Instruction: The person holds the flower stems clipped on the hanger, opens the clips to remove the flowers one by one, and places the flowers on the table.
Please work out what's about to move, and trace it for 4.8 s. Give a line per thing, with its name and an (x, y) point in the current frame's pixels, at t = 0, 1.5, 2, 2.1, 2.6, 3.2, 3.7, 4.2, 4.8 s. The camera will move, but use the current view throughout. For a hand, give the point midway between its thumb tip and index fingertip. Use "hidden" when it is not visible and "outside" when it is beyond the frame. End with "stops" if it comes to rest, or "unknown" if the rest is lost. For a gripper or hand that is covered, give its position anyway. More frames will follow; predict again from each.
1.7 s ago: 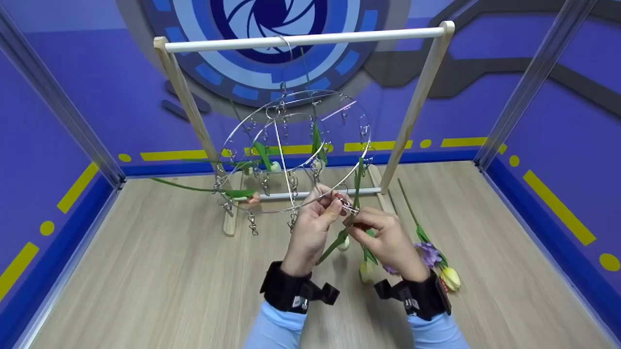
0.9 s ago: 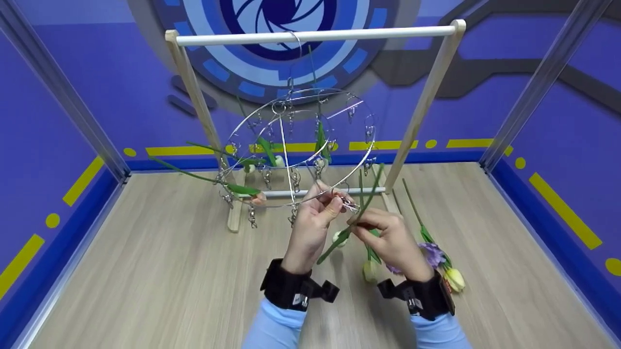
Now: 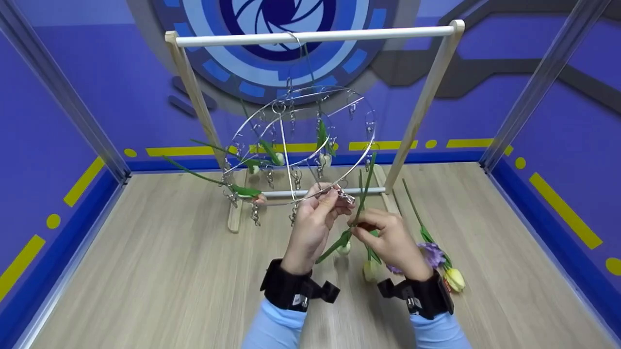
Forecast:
white tulip: (358, 214) (363, 213) (373, 211) (375, 210) (377, 209) (370, 212) (362, 215) (356, 215) (352, 214)
left hand: (341, 195) (336, 205) (335, 218) (335, 218) (333, 220) (329, 222) stops
right hand: (354, 231) (358, 227) (369, 222) (370, 221) (373, 221) (369, 224) (361, 225) (359, 218) (355, 217)

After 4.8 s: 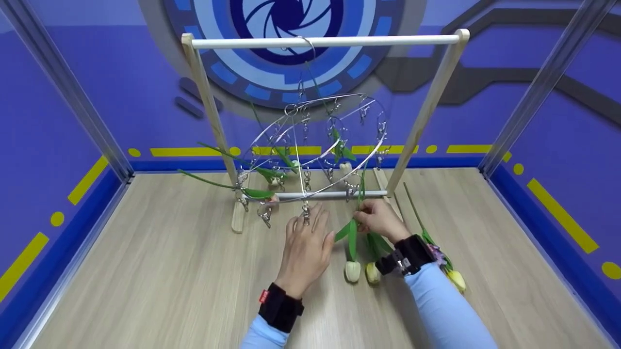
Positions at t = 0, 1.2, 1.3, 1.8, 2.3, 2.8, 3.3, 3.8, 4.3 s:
left hand: (334, 224) (335, 229) (335, 228) (335, 228) (334, 228) (328, 224) (313, 219) (285, 211) (253, 207)
right hand: (358, 219) (351, 223) (351, 223) (351, 225) (351, 224) (354, 216) (351, 221) (345, 227) (344, 228)

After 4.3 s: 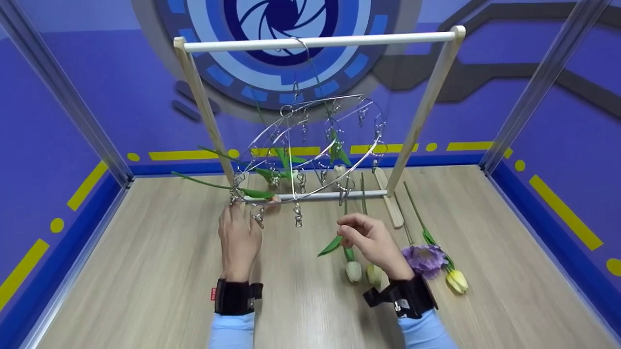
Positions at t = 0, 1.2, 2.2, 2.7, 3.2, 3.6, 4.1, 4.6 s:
round metal clip hanger: (309, 148) (309, 150) (317, 145) (316, 143) (321, 144) (314, 143) (310, 143) (316, 142)
pale pink tulip: (231, 188) (239, 187) (270, 203) (295, 216) (309, 223) (318, 228) stops
left hand: (251, 209) (251, 189) (284, 213) (299, 224) (309, 230) (317, 231) (311, 227) (304, 230)
right hand: (344, 230) (339, 231) (329, 237) (322, 239) (313, 235) (311, 243) (312, 244) (317, 241)

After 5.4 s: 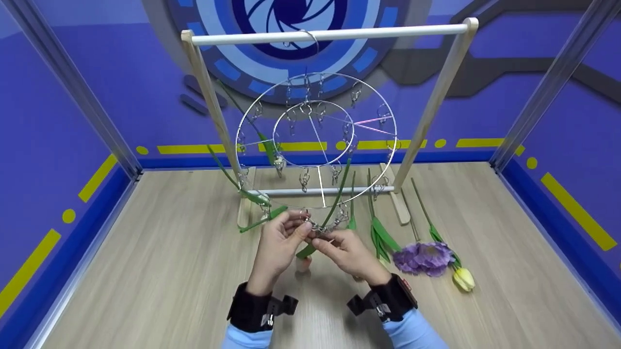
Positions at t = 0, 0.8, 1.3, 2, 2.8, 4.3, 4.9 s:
right hand: (315, 244) (315, 253) (317, 250) (320, 245) (324, 244) (329, 245) (330, 245)

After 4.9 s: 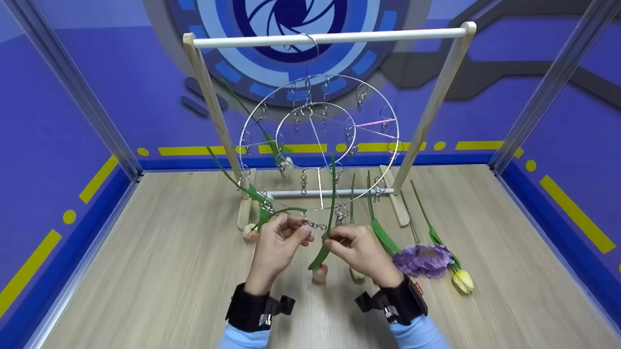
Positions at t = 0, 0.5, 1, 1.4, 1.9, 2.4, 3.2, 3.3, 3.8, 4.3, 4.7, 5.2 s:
pale pink tulip: (329, 230) (333, 228) (345, 223) (364, 215) (376, 212) (375, 211) (363, 212) (362, 211) (354, 210) (347, 211) (339, 215) (332, 217)
left hand: (312, 229) (315, 226) (319, 231) (326, 239) (326, 238) (325, 237) (321, 233) (321, 232) (321, 232) (321, 232) (319, 235) (315, 239)
right hand: (330, 247) (332, 245) (341, 239) (357, 230) (370, 222) (370, 222) (359, 223) (358, 222) (353, 219) (348, 217) (341, 222) (335, 225)

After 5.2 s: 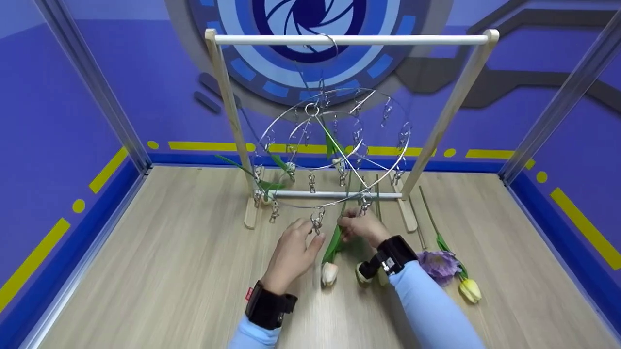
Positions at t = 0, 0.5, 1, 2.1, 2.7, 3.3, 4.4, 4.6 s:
left hand: (323, 240) (326, 234) (325, 234) (322, 235) (315, 231) (302, 228) (301, 218) (309, 220)
right hand: (342, 227) (338, 226) (337, 228) (339, 227) (340, 232) (330, 234) (320, 238) (321, 236)

